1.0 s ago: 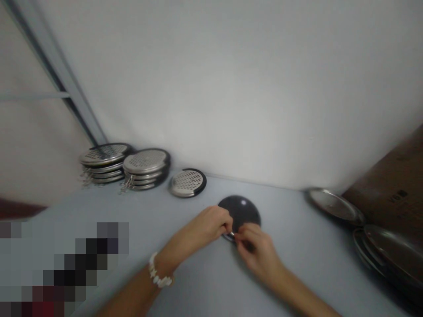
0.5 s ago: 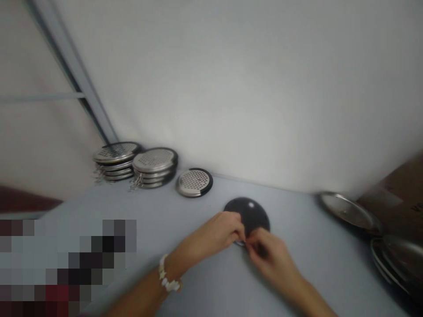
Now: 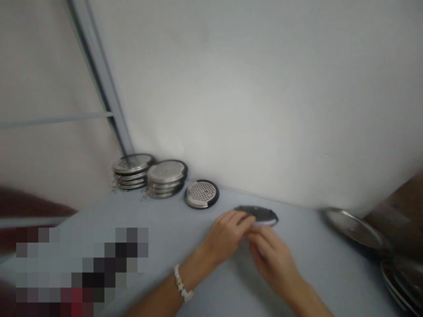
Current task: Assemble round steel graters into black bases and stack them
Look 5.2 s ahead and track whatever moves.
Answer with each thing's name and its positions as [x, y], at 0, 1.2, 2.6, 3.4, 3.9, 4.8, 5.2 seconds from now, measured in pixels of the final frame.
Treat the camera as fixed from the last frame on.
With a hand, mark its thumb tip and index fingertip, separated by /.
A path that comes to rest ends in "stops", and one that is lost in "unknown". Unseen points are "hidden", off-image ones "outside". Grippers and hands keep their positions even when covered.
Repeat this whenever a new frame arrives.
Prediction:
assembled round steel grater with black base: [255, 216] [203, 189] [209, 190] [203, 188] stops
plain round steel dish: [356, 229] [356, 229] [356, 229] [356, 229] [356, 229] [357, 223] [335, 203]
left hand: [246, 230]/[256, 221] [194, 194]/[190, 192] [212, 199]/[215, 200] [211, 201]/[214, 200] [213, 200]/[217, 199] [215, 200]/[219, 200] [219, 202]/[222, 202]

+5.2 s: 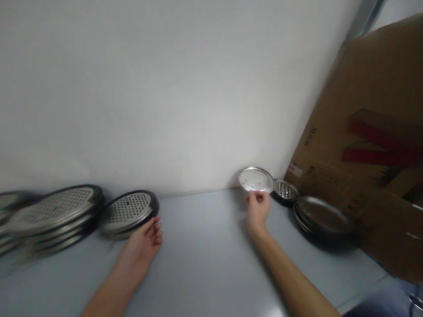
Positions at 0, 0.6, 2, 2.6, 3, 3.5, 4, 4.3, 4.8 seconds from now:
plain round steel dish: [256, 180] [189, 234] [184, 256] stops
thin perforated steel disc: [284, 189] [284, 189] [219, 219] [221, 214] [222, 212] [222, 212] [222, 212] [223, 212] [230, 202]
perforated steel grater lid: [285, 190] [285, 190] [219, 217] [220, 214] [223, 212] stops
round black base: [285, 195] [285, 195] [230, 224] [229, 219] [233, 217] stops
small metal chain with hook: [252, 184] [186, 253] [186, 274] [188, 277] [196, 272] [197, 269] [191, 267] [191, 270] [196, 268]
left hand: [157, 221]/[159, 220] [172, 220]/[174, 221] [169, 231]/[173, 229] [189, 251]/[191, 246] [198, 288]/[201, 271] [197, 277]/[203, 271] [191, 269]/[195, 266] [185, 277]/[192, 270] [194, 271]/[196, 272]
right hand: [251, 192]/[254, 194] [205, 227]/[207, 227] [231, 203]/[234, 213] [223, 216]/[228, 203] [223, 216]/[227, 195] [232, 207]/[231, 196] [240, 203]/[236, 198] [235, 204]/[234, 195] [243, 195]/[244, 189]

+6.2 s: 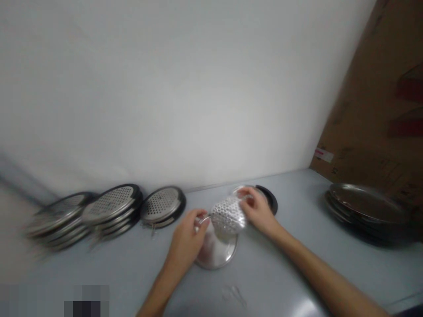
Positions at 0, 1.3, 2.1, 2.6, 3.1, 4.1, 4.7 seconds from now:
thin perforated steel disc: [228, 216] [205, 214] [208, 239] [213, 237] [214, 235] [215, 235] [217, 239]
left hand: [210, 221]/[210, 218] [195, 210]/[189, 209] [199, 223]/[201, 224] [215, 235]/[207, 223] [217, 242]/[208, 222] [218, 244]/[211, 222] [213, 231]/[212, 226]
right hand: [242, 203]/[238, 194] [237, 202]/[236, 202] [237, 204]/[236, 208] [238, 205]/[236, 208] [230, 226]/[227, 230] [233, 232]/[228, 236] [232, 229]/[225, 229]

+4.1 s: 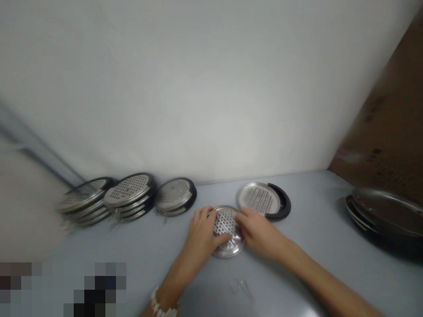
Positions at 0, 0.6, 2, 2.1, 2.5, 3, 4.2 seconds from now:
left hand: [227, 237]/[221, 215] [224, 223]/[222, 219] [217, 219]/[217, 221] [217, 219]/[217, 221] [206, 218]/[217, 218] [204, 215]/[212, 212] [210, 217]/[218, 213]
right hand: [244, 227]/[238, 230] [242, 224]/[236, 223] [233, 255]/[231, 225] [233, 255]/[228, 220] [233, 248]/[227, 233] [238, 233]/[231, 234] [232, 239]/[230, 235]

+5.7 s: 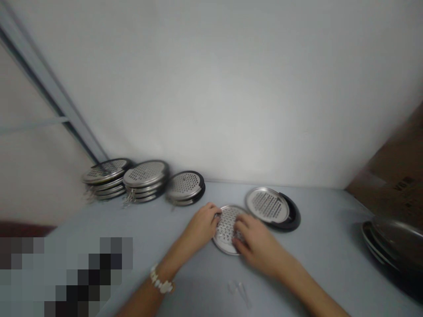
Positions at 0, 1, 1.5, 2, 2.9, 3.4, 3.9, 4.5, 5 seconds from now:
perforated steel grater lid: [267, 205] [267, 205] [267, 205] [267, 205] [266, 205] [266, 201] [243, 192] [232, 221] [228, 222]
left hand: [218, 216]/[225, 215] [215, 219]/[228, 214] [215, 217]/[225, 205] [210, 217]/[220, 201] [207, 213]/[213, 206] [207, 213]/[213, 208] [220, 200]/[217, 185] [218, 206]/[215, 209] [214, 208]/[213, 210]
right hand: [236, 240]/[233, 236] [237, 241]/[233, 230] [236, 242]/[232, 223] [235, 237]/[232, 221] [268, 205]/[272, 199] [259, 209]/[256, 212] [269, 196]/[266, 198] [238, 248]/[245, 213] [236, 251]/[238, 211]

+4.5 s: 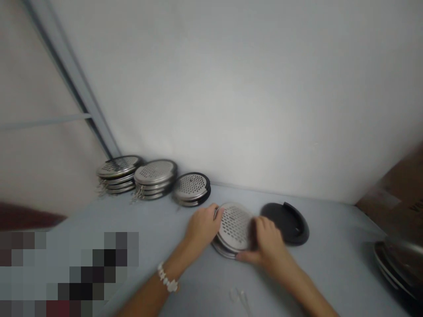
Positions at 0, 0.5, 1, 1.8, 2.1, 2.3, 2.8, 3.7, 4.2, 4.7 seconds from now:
right hand: [240, 255]/[250, 220] [238, 258]/[243, 216] [241, 257]/[241, 217] [237, 258]/[242, 217] [237, 258]/[241, 216] [238, 257]/[241, 215] [237, 256]/[241, 214] [236, 255]/[240, 215] [233, 259]/[239, 218] [231, 258]/[237, 217]

